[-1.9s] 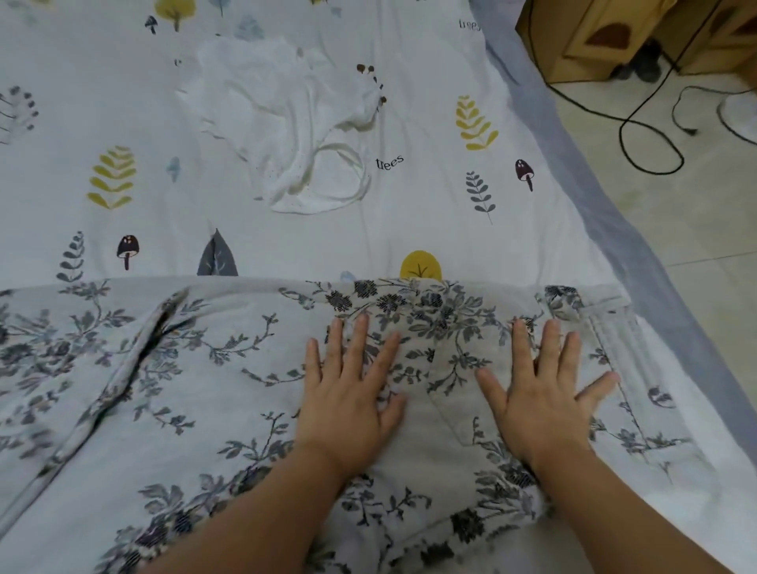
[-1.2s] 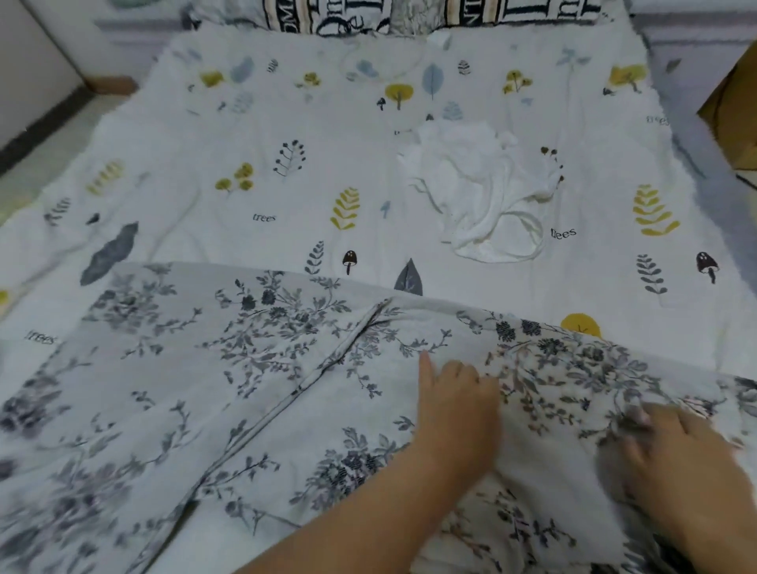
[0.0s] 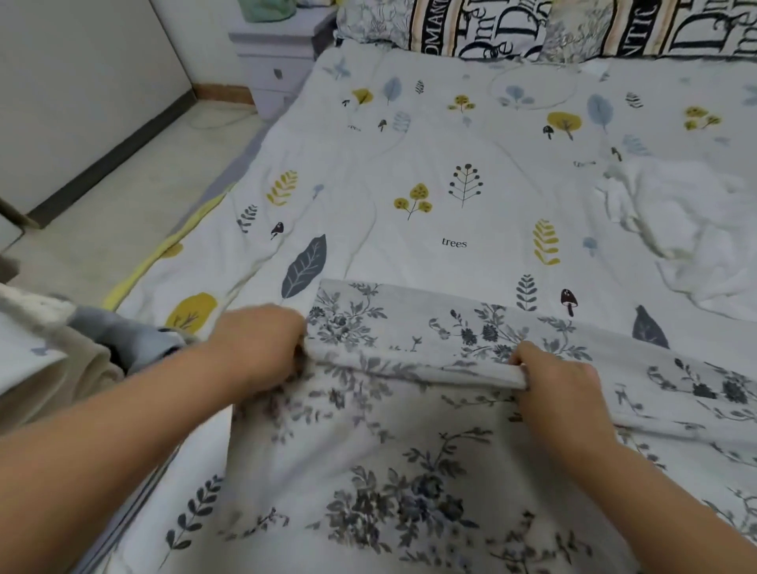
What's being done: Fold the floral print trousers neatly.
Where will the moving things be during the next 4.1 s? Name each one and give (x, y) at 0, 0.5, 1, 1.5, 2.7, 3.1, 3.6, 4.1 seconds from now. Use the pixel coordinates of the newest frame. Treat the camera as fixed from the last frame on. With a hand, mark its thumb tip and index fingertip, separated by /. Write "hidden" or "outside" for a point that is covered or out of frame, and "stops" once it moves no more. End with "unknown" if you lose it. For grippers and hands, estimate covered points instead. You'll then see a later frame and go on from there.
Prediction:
grey floral print trousers: (485, 456) (464, 411) (476, 405) (499, 418) (614, 488) (571, 456) (522, 426) (542, 433)
left hand: (283, 343)/(290, 342) (318, 302)/(290, 302) (309, 314)/(289, 324) (312, 329)/(294, 315) unknown
right hand: (535, 381)/(515, 375) (512, 320)/(532, 316) (530, 315)/(547, 312) (516, 347)/(534, 316) (516, 519)/(518, 483) (479, 488)/(492, 445) (406, 352)/(418, 341) (409, 327)/(414, 302)

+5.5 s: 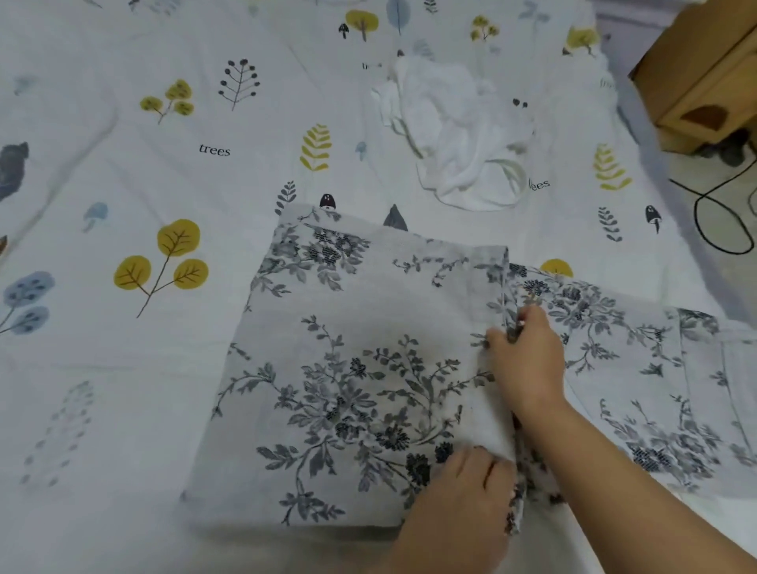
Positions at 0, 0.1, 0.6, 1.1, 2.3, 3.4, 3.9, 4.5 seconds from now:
grey floral print trousers: (444, 379) (450, 382) (469, 381) (469, 381) (471, 376) (464, 398) (383, 384) (383, 384)
left hand: (519, 561)/(521, 492) (519, 506)/(516, 447) (350, 371)/(322, 320) (350, 446)/(338, 373) (652, 455)/(655, 410) (507, 289)/(450, 237) (270, 291)/(233, 249) (396, 342)/(397, 283)
right hand: (491, 324)/(503, 316) (491, 340)/(521, 326) (422, 388)/(453, 339) (386, 470)/(403, 444) (724, 451)/(714, 462) (452, 401)/(434, 384) (382, 397)/(392, 352) (423, 356)/(464, 316)

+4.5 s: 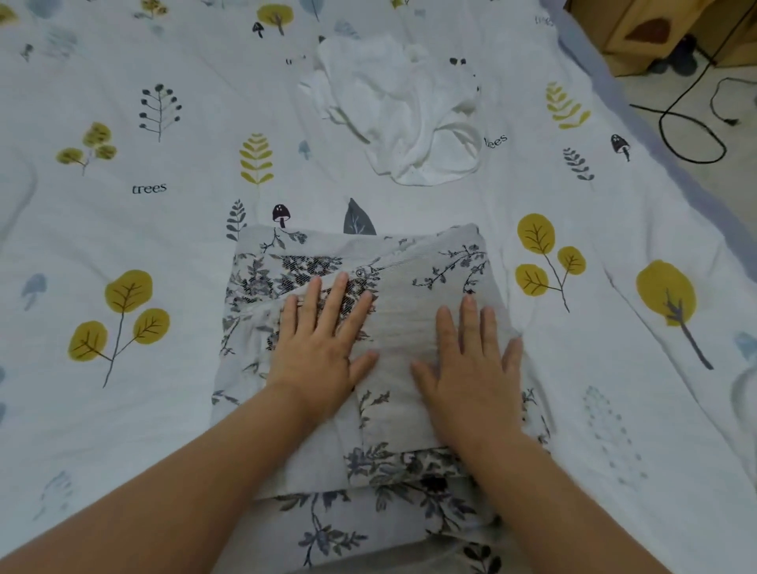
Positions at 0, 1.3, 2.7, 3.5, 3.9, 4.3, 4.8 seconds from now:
left hand: (382, 344)/(368, 281) (285, 368)/(242, 395) unknown
right hand: (415, 350)/(449, 297) (486, 401)/(497, 414) unknown

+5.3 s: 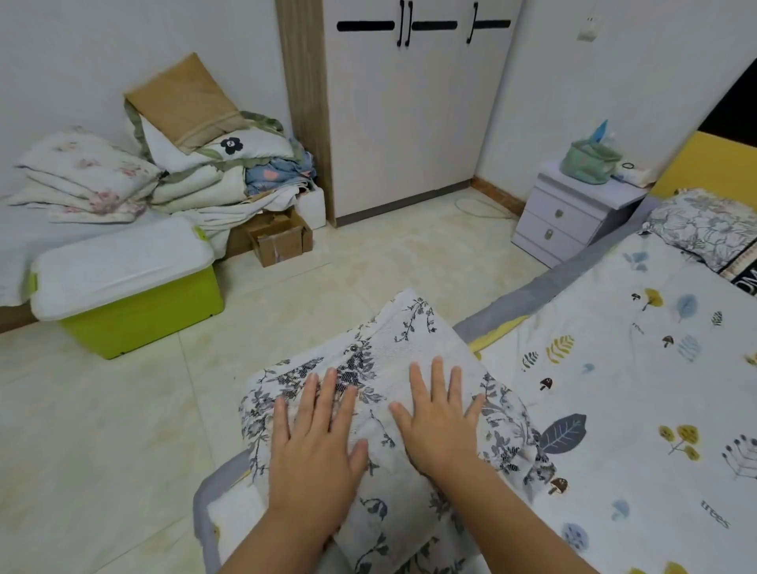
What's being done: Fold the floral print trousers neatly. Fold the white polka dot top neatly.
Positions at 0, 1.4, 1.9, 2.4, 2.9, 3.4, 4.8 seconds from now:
left hand: (366, 439)/(352, 389) (446, 440)/(440, 439) outside unknown
right hand: (393, 396)/(416, 356) (489, 464)/(472, 461) outside unknown

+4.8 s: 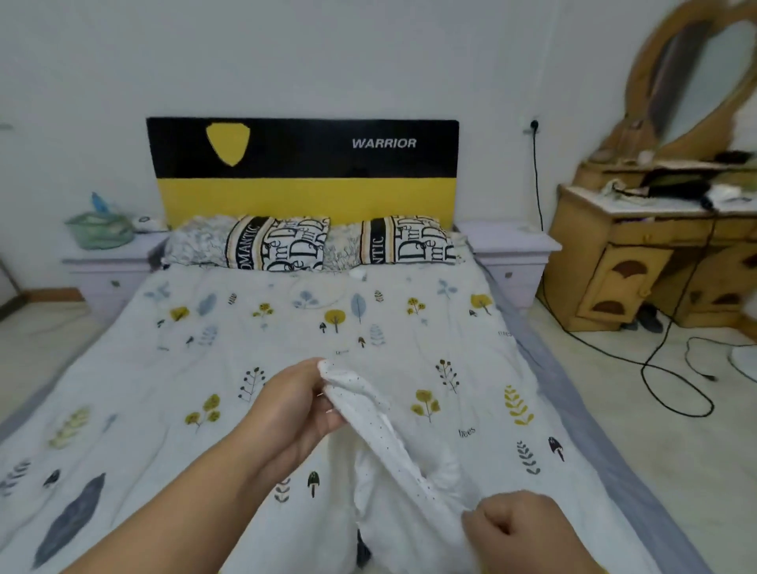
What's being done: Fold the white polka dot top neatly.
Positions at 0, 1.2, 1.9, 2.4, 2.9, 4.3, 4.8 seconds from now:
white polka dot top: (408, 485) hidden hidden hidden hidden outside outside

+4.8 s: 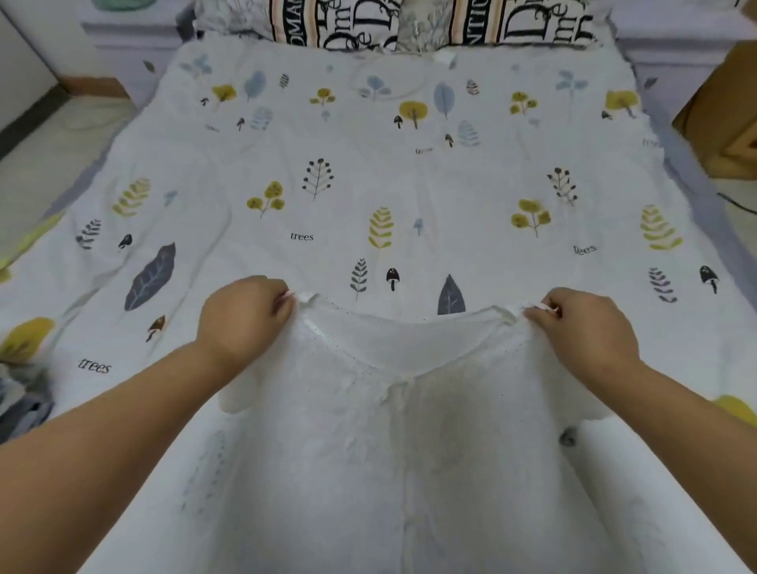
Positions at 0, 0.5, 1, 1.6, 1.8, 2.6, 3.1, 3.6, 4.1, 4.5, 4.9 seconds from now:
white polka dot top: (405, 462) (407, 457) (407, 457) (429, 463) (431, 458) (394, 448) (368, 455) (387, 465) (409, 482) (409, 482) (401, 510)
left hand: (283, 288)/(268, 312) (352, 324)/(342, 288) (408, 355)/(419, 342) (542, 325)/(532, 346) (503, 342)/(516, 328) (349, 329)/(348, 302) (273, 343)/(259, 355) (296, 367)/(302, 375) (331, 401)/(328, 361) (289, 458)/(263, 420) (217, 570)/(199, 555)
right hand: (532, 301)/(550, 325) (468, 329)/(491, 293) (525, 360)/(534, 309) (552, 371)/(568, 377) (493, 372)/(491, 348) (438, 381)/(443, 351) (320, 340)/(320, 347) (352, 366)/(360, 343) (329, 396)/(334, 353) (460, 476)/(470, 425) outside

